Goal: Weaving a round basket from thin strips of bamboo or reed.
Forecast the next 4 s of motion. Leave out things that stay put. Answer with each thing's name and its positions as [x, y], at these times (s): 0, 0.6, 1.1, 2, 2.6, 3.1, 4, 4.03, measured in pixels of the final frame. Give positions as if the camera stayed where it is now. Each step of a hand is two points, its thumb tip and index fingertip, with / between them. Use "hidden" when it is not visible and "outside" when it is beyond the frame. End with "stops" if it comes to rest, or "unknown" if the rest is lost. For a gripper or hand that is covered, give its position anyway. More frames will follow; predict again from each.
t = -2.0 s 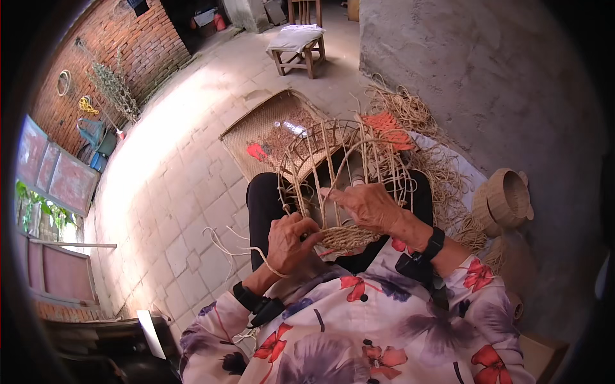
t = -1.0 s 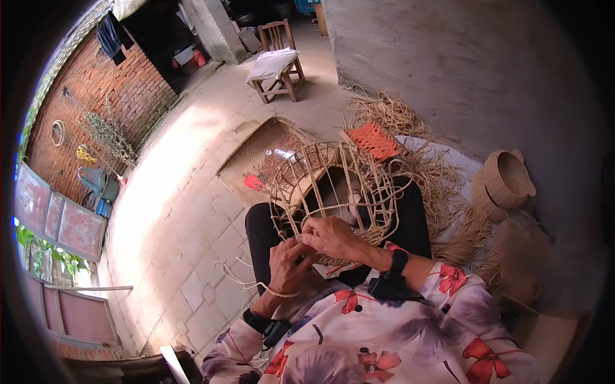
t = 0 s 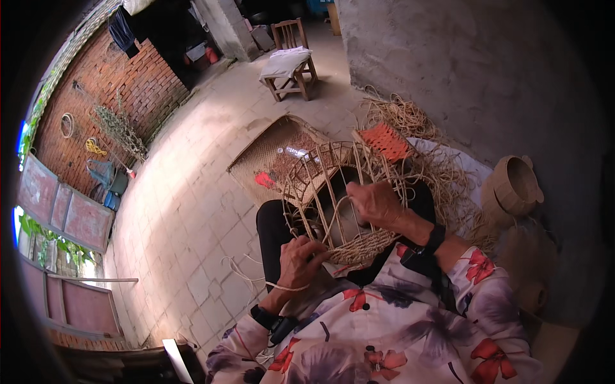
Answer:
long tan weaving strand: [337, 207] [337, 248] [354, 238] [348, 214] [341, 214] [366, 189] [413, 214] [415, 213]
left hand: [326, 257]/[323, 253] [323, 254]/[324, 252] [323, 246]/[322, 242] [333, 245]/[331, 245] [358, 234]/[352, 233] [349, 197]/[356, 185] [360, 188]/[357, 196] [373, 188]/[371, 191]
right hand: [351, 197]/[355, 194] [350, 252]/[339, 256] [367, 225]/[361, 236] [364, 222]/[362, 214] [357, 207]/[356, 206] [365, 221]/[362, 213] [434, 188]/[423, 199] [436, 185]/[424, 197]

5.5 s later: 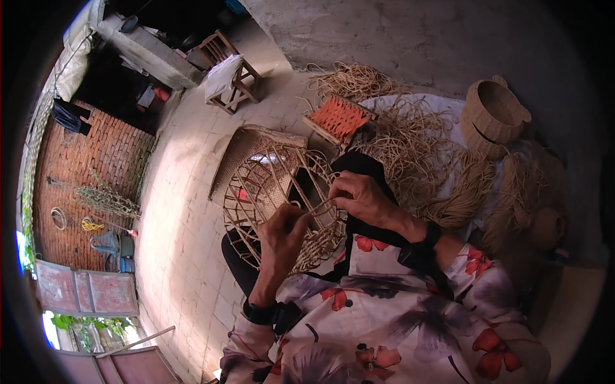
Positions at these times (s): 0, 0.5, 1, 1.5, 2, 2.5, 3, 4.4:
long tan weaving strand: [324, 204] [372, 184] [367, 198] [356, 195] [354, 206] [357, 210] [359, 218] [352, 221]
left hand: [306, 217]/[302, 217] [302, 216]/[301, 209] [324, 227]/[323, 222] [325, 217]/[325, 216] [322, 213]/[333, 204] [336, 222]/[339, 219] [333, 229]/[337, 223] [336, 230]/[337, 229]
right hand: [335, 201]/[337, 197] [406, 142]/[407, 139] [437, 155]/[443, 142] [373, 186]/[377, 179] [360, 209]/[357, 194] [360, 214]/[363, 210] [368, 216]/[375, 212] [362, 225]/[355, 221]

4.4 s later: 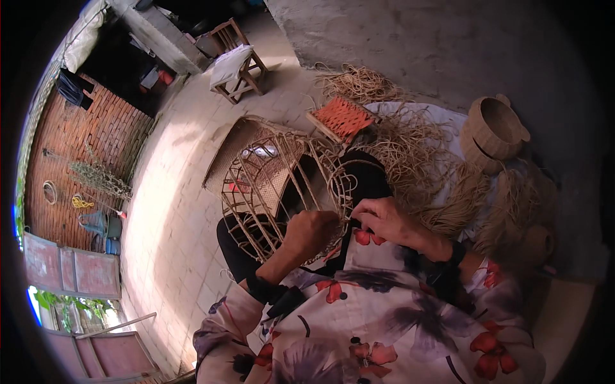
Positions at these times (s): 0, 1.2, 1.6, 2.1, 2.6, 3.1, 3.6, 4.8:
long tan weaving strand: [351, 217] [347, 223] [406, 189] [368, 208] [356, 207] [356, 205] [333, 197] [365, 173]
left hand: [334, 224]/[335, 224] [332, 234]/[336, 227] [310, 238]/[314, 223] [334, 242]/[329, 225] [336, 234]/[332, 217] [339, 233]/[339, 214] [340, 215]/[333, 206] [356, 191]/[357, 193]
right hand: [361, 222]/[354, 217] [360, 236]/[359, 227] [474, 169]/[479, 169] [380, 207]/[382, 190] [366, 206]/[366, 206] [365, 202]/[366, 202] [335, 196]/[342, 190] [350, 222]/[343, 217]

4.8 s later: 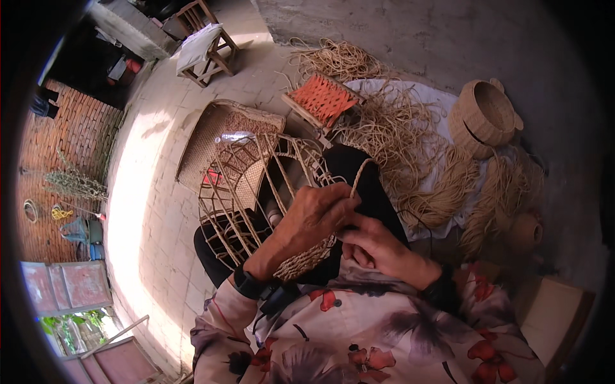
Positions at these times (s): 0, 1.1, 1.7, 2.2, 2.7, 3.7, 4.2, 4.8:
long tan weaving strand: [358, 178] [358, 193] [311, 187] [338, 194] [325, 193] [326, 193] [316, 207] [312, 210]
left hand: [350, 203]/[350, 202] [320, 229]/[327, 224] [326, 231]/[318, 224] [324, 227]/[322, 224] [312, 227]/[309, 224] [313, 210]/[311, 204] [294, 236]/[300, 231] [287, 248]/[292, 239]
right hand: [342, 234]/[334, 226] [348, 221]/[353, 218] [315, 226]/[323, 218] [342, 229]/[338, 223] [344, 233]/[332, 225] [335, 243]/[324, 231] [339, 240]/[324, 231] [338, 226]/[322, 224]

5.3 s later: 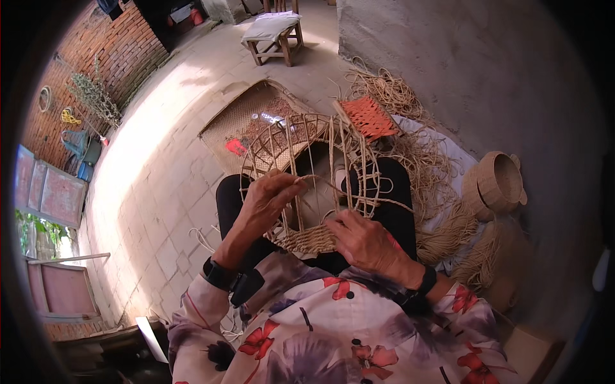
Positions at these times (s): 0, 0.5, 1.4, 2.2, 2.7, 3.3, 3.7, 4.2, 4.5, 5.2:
long tan weaving strand: [332, 186] [334, 189] [307, 171] [245, 224] [247, 251] [272, 234] [277, 227] [280, 228] [282, 226] [289, 234]
left hand: [301, 188]/[304, 187] [321, 201]/[327, 189] [297, 158]/[299, 146] [203, 237]/[206, 218] [170, 270]/[165, 277] [276, 247]/[272, 243] [275, 233]/[270, 235] [280, 231]/[272, 233] [280, 231]/[272, 234] [283, 240]/[285, 240]
right hand: [339, 239]/[332, 224] [331, 232]/[328, 223] [304, 253]/[304, 230] [310, 240]/[304, 227] [307, 225]/[299, 220] [289, 228]/[283, 229] [301, 212]/[290, 213] [293, 213]/[283, 188] [292, 223]/[283, 183] [298, 218]/[288, 206]

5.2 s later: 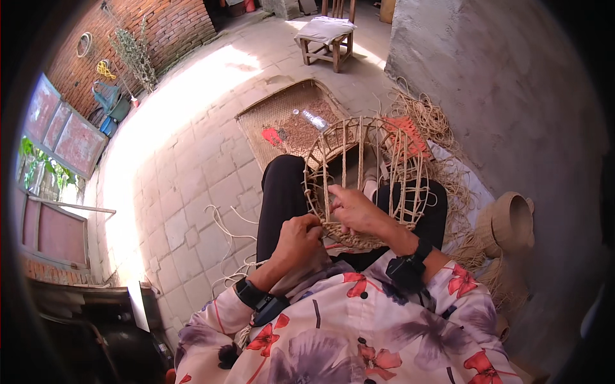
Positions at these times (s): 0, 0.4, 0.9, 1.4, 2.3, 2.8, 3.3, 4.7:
long tan weaving strand: [325, 225] [321, 230] [324, 228] [326, 226] [324, 217] [378, 202] [363, 203] [358, 207]
left hand: [318, 229]/[319, 229] [320, 227]/[323, 224] [320, 230]/[323, 228] [326, 231]/[331, 228] [297, 211]/[299, 202] [316, 230]/[310, 221] [319, 226]/[314, 223] [328, 218]/[335, 216]
right hand: [337, 210]/[329, 197] [331, 219]/[326, 204] [334, 217]/[335, 213] [333, 218]/[337, 215] [356, 204]/[351, 201] [513, 209]/[518, 204] [393, 212]/[384, 207] [385, 184]/[378, 204]

